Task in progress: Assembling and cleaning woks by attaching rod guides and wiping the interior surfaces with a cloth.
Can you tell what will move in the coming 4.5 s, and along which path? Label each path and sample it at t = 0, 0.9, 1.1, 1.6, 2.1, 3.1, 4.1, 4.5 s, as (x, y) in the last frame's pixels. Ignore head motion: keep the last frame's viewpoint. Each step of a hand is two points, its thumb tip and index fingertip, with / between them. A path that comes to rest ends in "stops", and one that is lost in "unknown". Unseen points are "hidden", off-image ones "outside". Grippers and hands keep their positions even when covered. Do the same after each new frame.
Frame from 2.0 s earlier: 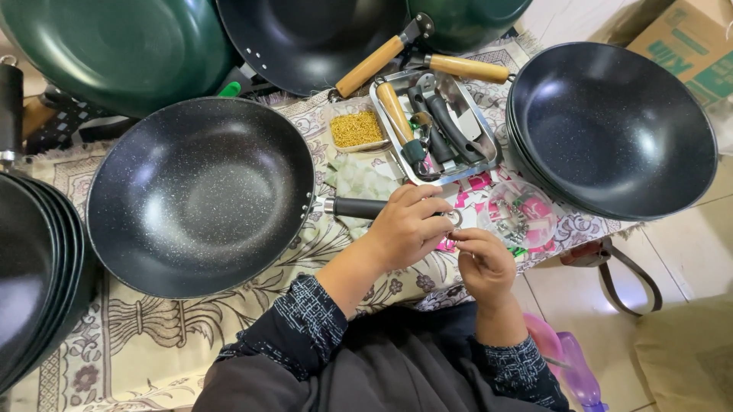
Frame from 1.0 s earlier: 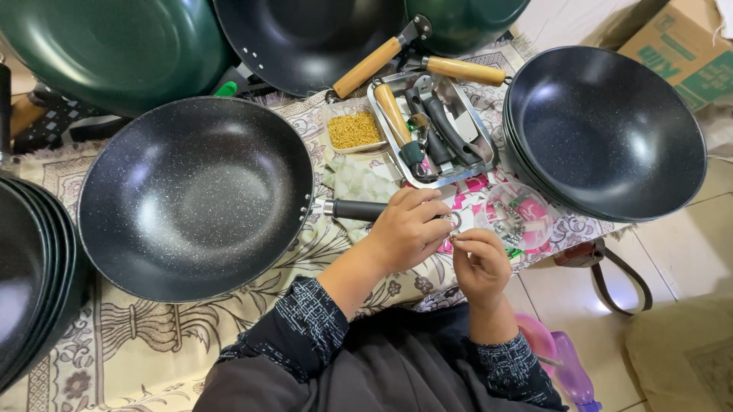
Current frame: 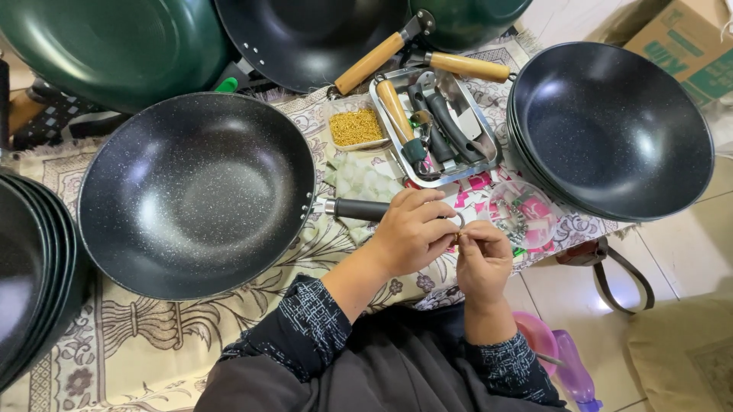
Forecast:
small metal fastener: (459, 235) (457, 233) (454, 231) (454, 231) (456, 223) stops
right hand: (462, 235)/(471, 235) (456, 234)/(465, 224) (453, 232)/(458, 226) (456, 229)/(460, 224) (461, 225)/(467, 223) (453, 226)/(462, 223) (449, 224)/(456, 220) (449, 223)/(456, 220)

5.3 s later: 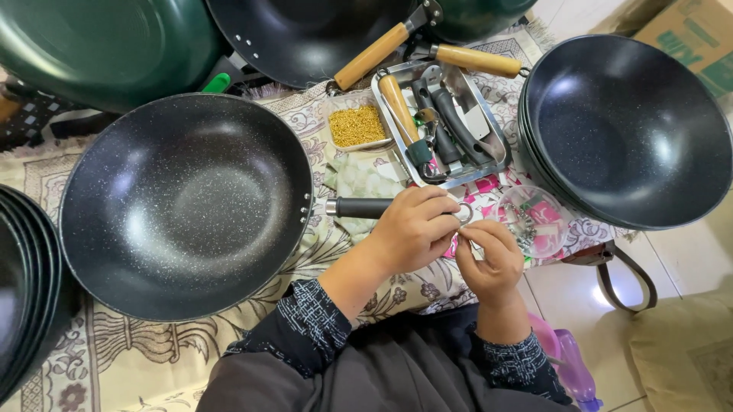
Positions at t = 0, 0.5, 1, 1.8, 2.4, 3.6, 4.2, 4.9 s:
black speckled wok with dark handle: (187, 207) (180, 212) (176, 217) (177, 225) (185, 209) (185, 209) (207, 254) (254, 247)
pale green wiping cloth: (365, 180) (365, 180) (365, 180) (365, 180) (365, 180) (360, 182) (402, 259) (274, 166)
small metal fastener: (460, 228) (455, 235) (458, 233) (426, 236) (365, 245) hidden hidden hidden
left hand: (455, 223)/(454, 226) (451, 233)/(450, 234) (449, 230)/(451, 232) (419, 238)/(431, 227) (362, 266)/(367, 255) (152, 334)/(158, 305) (266, 362)/(273, 344) (148, 260)/(117, 224)
right hand: (461, 230)/(461, 231) (458, 235)/(460, 234) (458, 234)/(461, 233) (461, 248)/(478, 233) (415, 265)/(416, 261) (361, 220)/(356, 183) (440, 275)/(403, 256) (287, 180)/(265, 182)

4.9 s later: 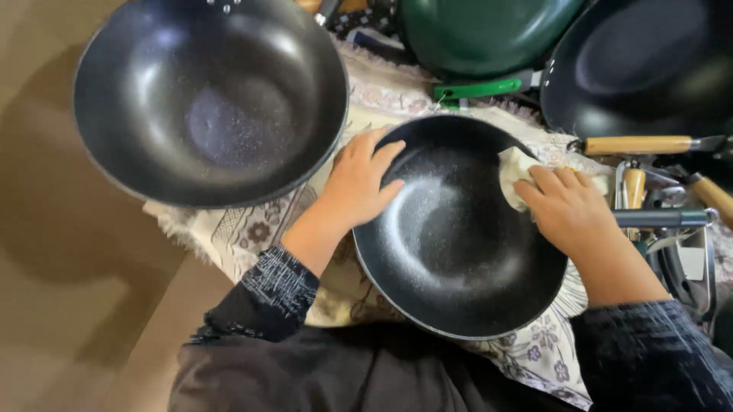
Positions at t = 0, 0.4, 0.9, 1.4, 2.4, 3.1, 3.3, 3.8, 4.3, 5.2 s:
pale green wiping cloth: (527, 179) (468, 179) (392, 235) (483, 191) (464, 130) (478, 215) (431, 177) (466, 220) (405, 159) (419, 180)
left hand: (401, 182)/(400, 141) (388, 150)/(392, 121) (376, 153)/(394, 118) (376, 149)/(392, 114) (376, 143)/(387, 118) stops
right hand: (541, 199)/(523, 188) (455, 216)/(450, 172) (393, 269)/(371, 236) (471, 209)/(459, 181) (442, 148)/(429, 126) (470, 238)/(458, 204) (416, 199)/(410, 165) (456, 251)/(441, 217) (381, 189)/(380, 146) (397, 205)/(392, 168)

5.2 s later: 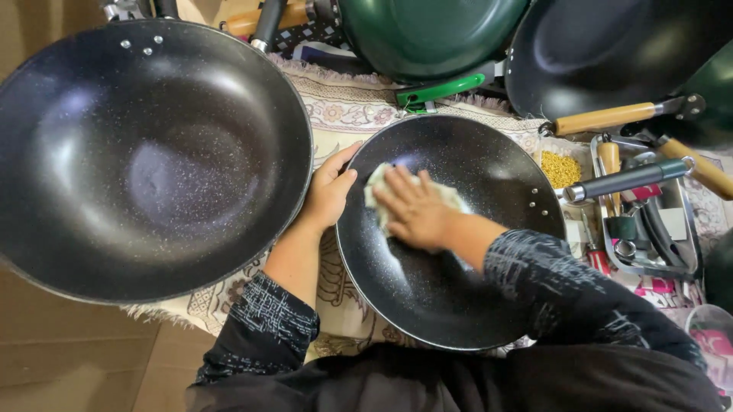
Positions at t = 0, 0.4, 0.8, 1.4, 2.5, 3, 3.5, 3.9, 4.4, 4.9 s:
pale green wiping cloth: (403, 197) (445, 284) (491, 163) (370, 263) (416, 291) (495, 151) (360, 232) (491, 274) (393, 215) (514, 238)
left hand: (353, 170)/(358, 142) (351, 175)/(359, 142) (352, 174)/(360, 143) (350, 157)/(361, 142) (352, 166)/(359, 142) (351, 168)/(356, 143) (336, 157)/(360, 147) (357, 166)/(358, 144) stops
right hand: (386, 226)/(372, 189) (441, 312)/(413, 284) (469, 191)/(457, 159) (371, 290)/(348, 246) (412, 317)/(387, 283) (467, 179)/(459, 142) (355, 262)/(341, 216) (479, 305)/(458, 271) (376, 251)/(360, 211) (479, 270)/(465, 232)

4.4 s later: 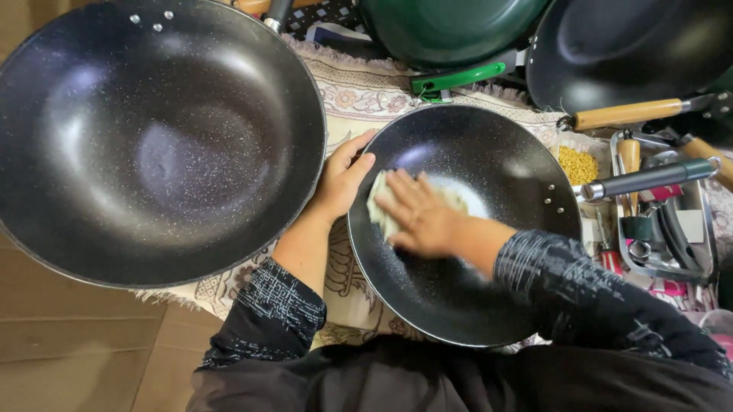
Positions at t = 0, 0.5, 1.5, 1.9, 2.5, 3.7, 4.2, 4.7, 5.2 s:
black speckled wok with dark handle: (464, 225) (463, 223) (467, 223) (464, 225) (468, 225) (467, 244) (433, 242) (430, 244) (428, 244)
pale green wiping cloth: (407, 204) (532, 232) (497, 295) (523, 134) (414, 277) (521, 346) (651, 228) (675, 224) (644, 209)
left hand: (372, 153)/(373, 131) (374, 156)/(376, 132) (369, 155)/(371, 130) (368, 162)/(370, 132) (378, 159)/(374, 132) (423, 340)/(422, 306) (379, 341)/(356, 309) (368, 318)/(360, 311) (367, 314)/(360, 317)
right hand: (387, 239)/(373, 198) (493, 263)/(480, 224) (488, 321)/(460, 290) (487, 157)/(482, 122) (409, 301)/(382, 265) (516, 374)/(495, 357) (595, 217)/(583, 204) (652, 190)/(636, 213) (660, 178)/(644, 180)

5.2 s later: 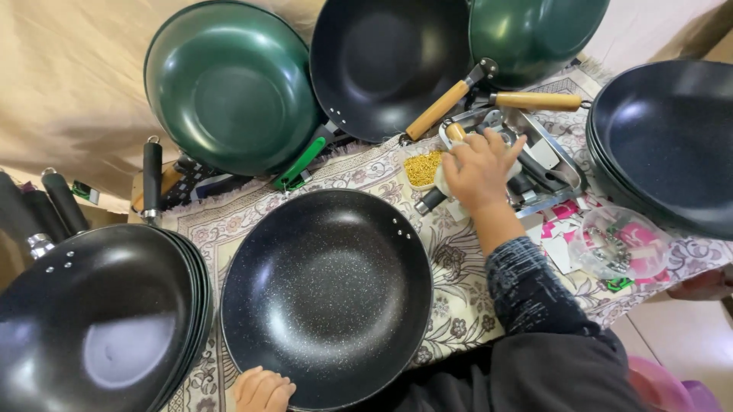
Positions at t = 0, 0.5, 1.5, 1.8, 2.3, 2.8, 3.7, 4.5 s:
black speckled wok with dark handle: (326, 300) (324, 299) (321, 293) (321, 297) (319, 299) (344, 314) (432, 338) (441, 312)
pale green wiping cloth: (464, 177) (450, 163) (419, 180) (460, 147) (419, 178) (456, 254) (498, 241) (542, 267)
left hand: (294, 387)/(293, 392) (294, 382)/(294, 394) (296, 374)/(294, 389) (316, 405)/(294, 396) (320, 410)/(297, 397) outside (339, 406)/(330, 375) (349, 353)/(327, 311)
right hand: (450, 153)/(452, 157) (453, 159)/(491, 146) (422, 165)/(445, 161) (453, 135)/(487, 137) (410, 173)/(436, 169) (443, 272)/(468, 230) (501, 270)/(493, 222) (545, 289)/(540, 249)

